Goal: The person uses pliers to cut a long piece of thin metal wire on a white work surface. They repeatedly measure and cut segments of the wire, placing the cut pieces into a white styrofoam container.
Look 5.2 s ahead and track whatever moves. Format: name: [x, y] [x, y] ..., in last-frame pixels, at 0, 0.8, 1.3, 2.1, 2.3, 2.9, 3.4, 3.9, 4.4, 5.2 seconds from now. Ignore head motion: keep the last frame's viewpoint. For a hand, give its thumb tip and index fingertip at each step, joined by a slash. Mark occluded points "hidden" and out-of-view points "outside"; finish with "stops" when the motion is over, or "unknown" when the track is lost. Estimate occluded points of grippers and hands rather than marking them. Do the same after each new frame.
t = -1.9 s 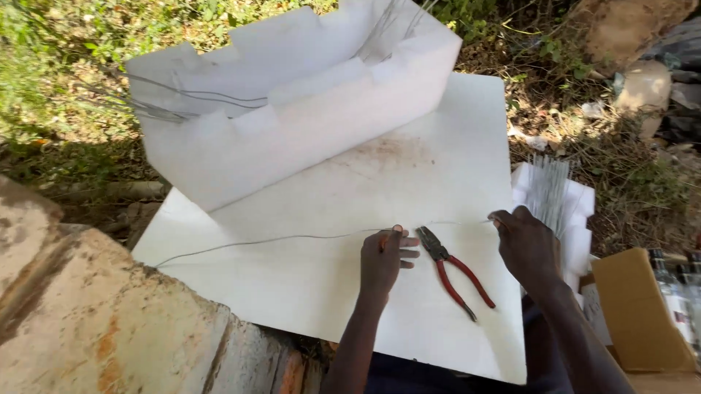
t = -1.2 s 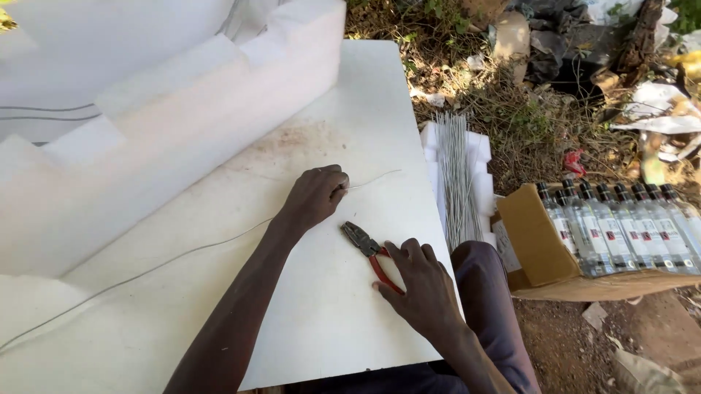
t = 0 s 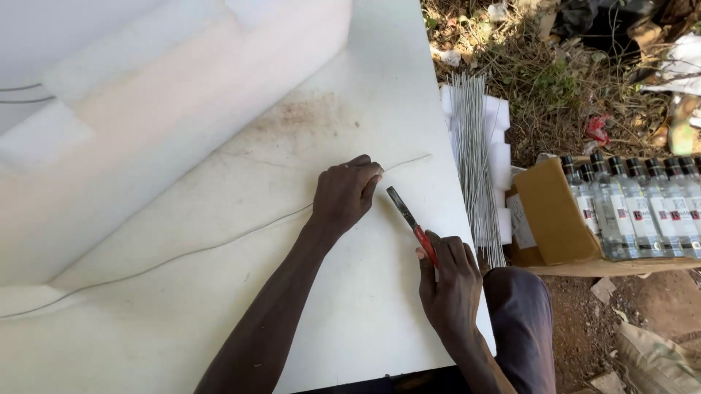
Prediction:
long thin metal wire: [246, 233] [232, 244] [227, 250] [222, 236] [220, 237] [226, 253] [241, 259] [249, 276] [246, 248] [249, 247]
red-handled pliers: [418, 231] [475, 229] [455, 238] [454, 243] [441, 232] [442, 228] [459, 238] [464, 249] [469, 242] [463, 242]
left hand: [371, 173]/[372, 183] [370, 204]/[371, 209] [368, 207]/[371, 211] [356, 210]/[350, 222] [358, 210]/[349, 222] [361, 212]/[350, 228] [363, 213]/[352, 230] stops
right hand: [422, 249]/[426, 234] [466, 257]/[486, 216] [455, 262]/[458, 220] [449, 265]/[466, 229] [438, 261]/[445, 223] [439, 260]/[444, 222] [453, 261]/[467, 225] [455, 271]/[474, 238] [460, 268]/[479, 234] [463, 266]/[472, 227]

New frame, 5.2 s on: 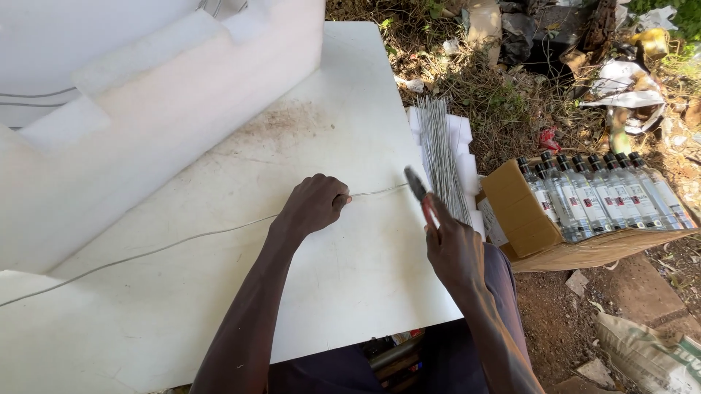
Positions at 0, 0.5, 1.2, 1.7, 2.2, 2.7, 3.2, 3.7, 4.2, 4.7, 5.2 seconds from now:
long thin metal wire: [241, 227] [234, 224] [247, 227] [252, 217] [251, 227] [254, 227] [268, 227] [271, 240] [260, 257] [261, 250] [266, 251]
red-handled pliers: [426, 205] [428, 210] [408, 212] [411, 213] [429, 202] [427, 216] [434, 223] [441, 227] [440, 228] [410, 231] [412, 229]
left hand: [339, 196]/[331, 210] [317, 204]/[319, 207] [330, 206]/[328, 215] [329, 204]/[328, 209] [338, 207]/[332, 219] [339, 205]/[332, 217] [346, 207]/[349, 199] [323, 231]/[328, 220] [318, 230]/[320, 236] [316, 227]/[321, 232] [319, 228]/[325, 228]
right hand: [430, 229]/[433, 195] [430, 235]/[432, 199] [411, 234]/[411, 203] [412, 234]/[414, 205] [427, 228]/[435, 201] [426, 237]/[433, 209] [432, 244]/[444, 219] [441, 250]/[451, 222] [438, 253]/[448, 225] [420, 251]/[415, 221] [414, 257]/[417, 223]

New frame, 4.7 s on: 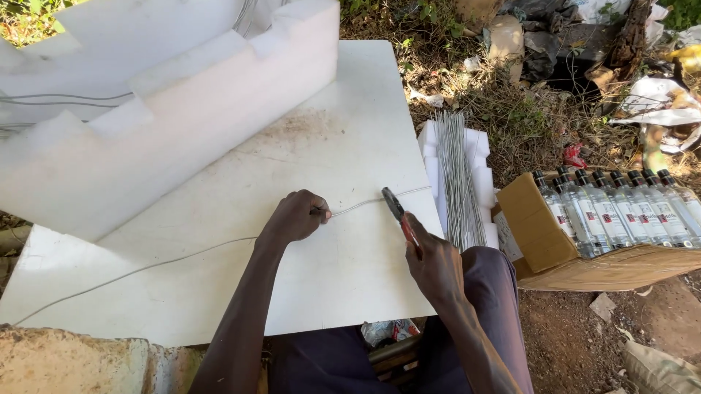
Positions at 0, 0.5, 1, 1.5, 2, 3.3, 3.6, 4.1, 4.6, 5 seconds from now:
long thin metal wire: [271, 233] [275, 235] [259, 247] [266, 244] [266, 244] [272, 254] [270, 251] [270, 250] [266, 244] [265, 244]
red-handled pliers: [404, 222] [406, 220] [413, 231] [407, 234] [389, 239] [417, 240] [417, 236] [416, 226] [410, 234] [415, 234]
left hand: [321, 216]/[325, 221] [323, 217]/[329, 218] [305, 230]/[309, 231] [314, 230]/[315, 235] [314, 229]/[313, 236] [312, 236]/[315, 241] [313, 234]/[312, 243] [314, 235]/[309, 245] [303, 242]/[301, 243] [294, 242]/[298, 246]
right hand: [414, 242]/[409, 213] [407, 246]/[411, 215] [411, 258]/[420, 227] [407, 260]/[413, 228] [395, 259]/[390, 230] [413, 265]/[425, 235] [413, 261]/[426, 229] [417, 250]/[417, 217] [412, 259]/[413, 225] [415, 261]/[423, 228]

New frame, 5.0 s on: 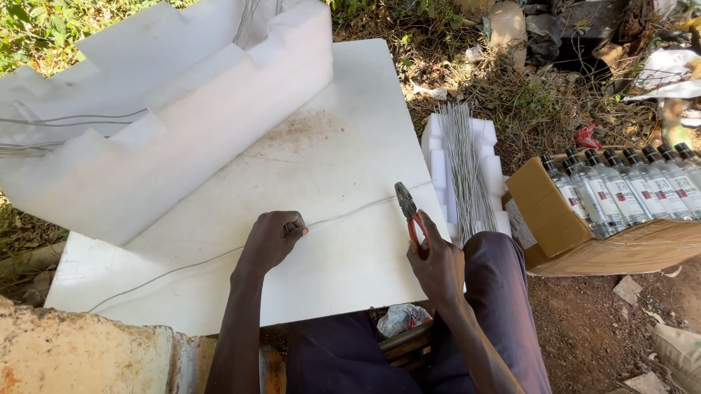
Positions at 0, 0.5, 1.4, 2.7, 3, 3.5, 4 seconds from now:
long thin metal wire: [272, 238] [275, 234] [285, 235] [283, 238] [288, 235] [287, 232] [289, 228]
red-handled pliers: [413, 220] [404, 217] [417, 219] [405, 219] [393, 214] [403, 227] [410, 203]
right hand: [414, 246]/[420, 214] [411, 243]/[405, 211] [416, 243]/[424, 214] [404, 243]/[410, 212] [398, 238]/[396, 207] [404, 252]/[410, 221] [418, 223]/[411, 195]

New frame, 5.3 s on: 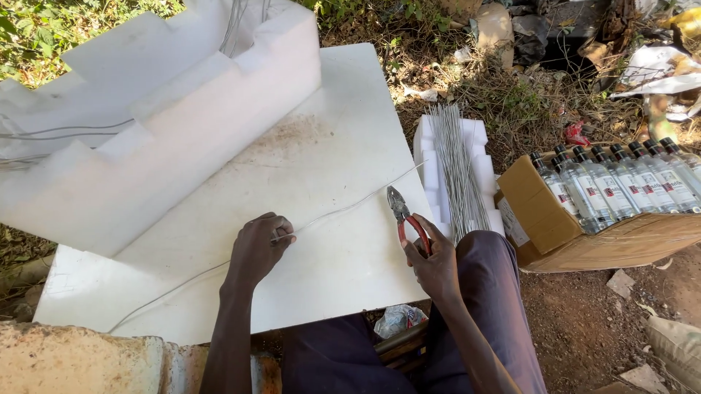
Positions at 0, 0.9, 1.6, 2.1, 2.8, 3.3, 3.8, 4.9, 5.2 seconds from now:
long thin metal wire: [278, 239] [290, 232] [289, 232] [291, 230] [288, 228] [291, 232] [293, 231] [311, 232] [298, 244]
red-handled pliers: [406, 221] [405, 222] [385, 211] [380, 213] [391, 221] [400, 221] [402, 200] [408, 224] [407, 228]
left hand: [289, 240]/[293, 234] [298, 228]/[303, 233] [298, 226]/[296, 236] [297, 225]/[295, 236] [297, 226]/[297, 234] [297, 229]/[301, 233] [298, 228]/[305, 230] [317, 234]/[318, 220] [293, 250]/[296, 243]
right hand: [406, 243]/[413, 216] [405, 244]/[411, 216] [393, 235]/[387, 205] [387, 234]/[380, 203] [391, 245]/[400, 216] [398, 241]/[410, 217] [403, 220]/[410, 195] [408, 249]/[416, 220] [408, 251]/[416, 222]

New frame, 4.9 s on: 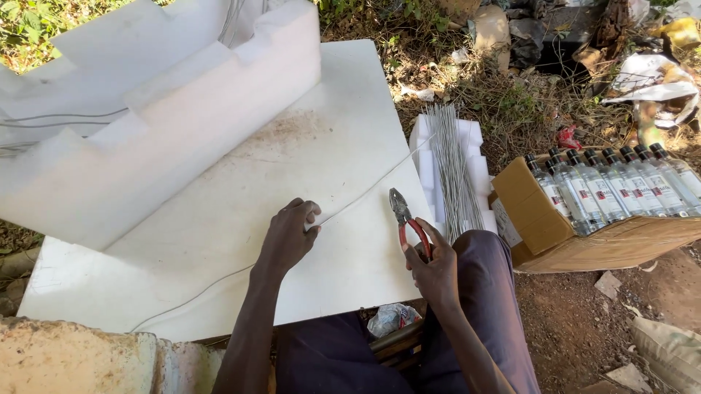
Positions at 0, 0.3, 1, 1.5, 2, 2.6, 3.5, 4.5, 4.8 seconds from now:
long thin metal wire: [309, 230] [296, 242] [300, 233] [304, 233] [309, 233] [313, 233] [308, 227] stops
red-handled pliers: [407, 223] [406, 227] [386, 232] [362, 217] [374, 228] [391, 239] [397, 233] [411, 224] [402, 203]
left hand: [315, 232]/[317, 217] [291, 247]/[294, 241] [289, 241]/[298, 237] [287, 238]/[295, 235] [289, 240]/[296, 236] [285, 242]/[294, 241] [289, 238]/[295, 234] [287, 243]/[291, 243] [286, 244]/[289, 246]
right hand: [407, 248]/[415, 219] [407, 251]/[415, 221] [390, 259]/[393, 225] [371, 245]/[363, 212] [380, 255]/[376, 221] [395, 263]/[399, 231] [398, 259]/[408, 227] [412, 248]/[419, 218] [405, 230]/[406, 199]

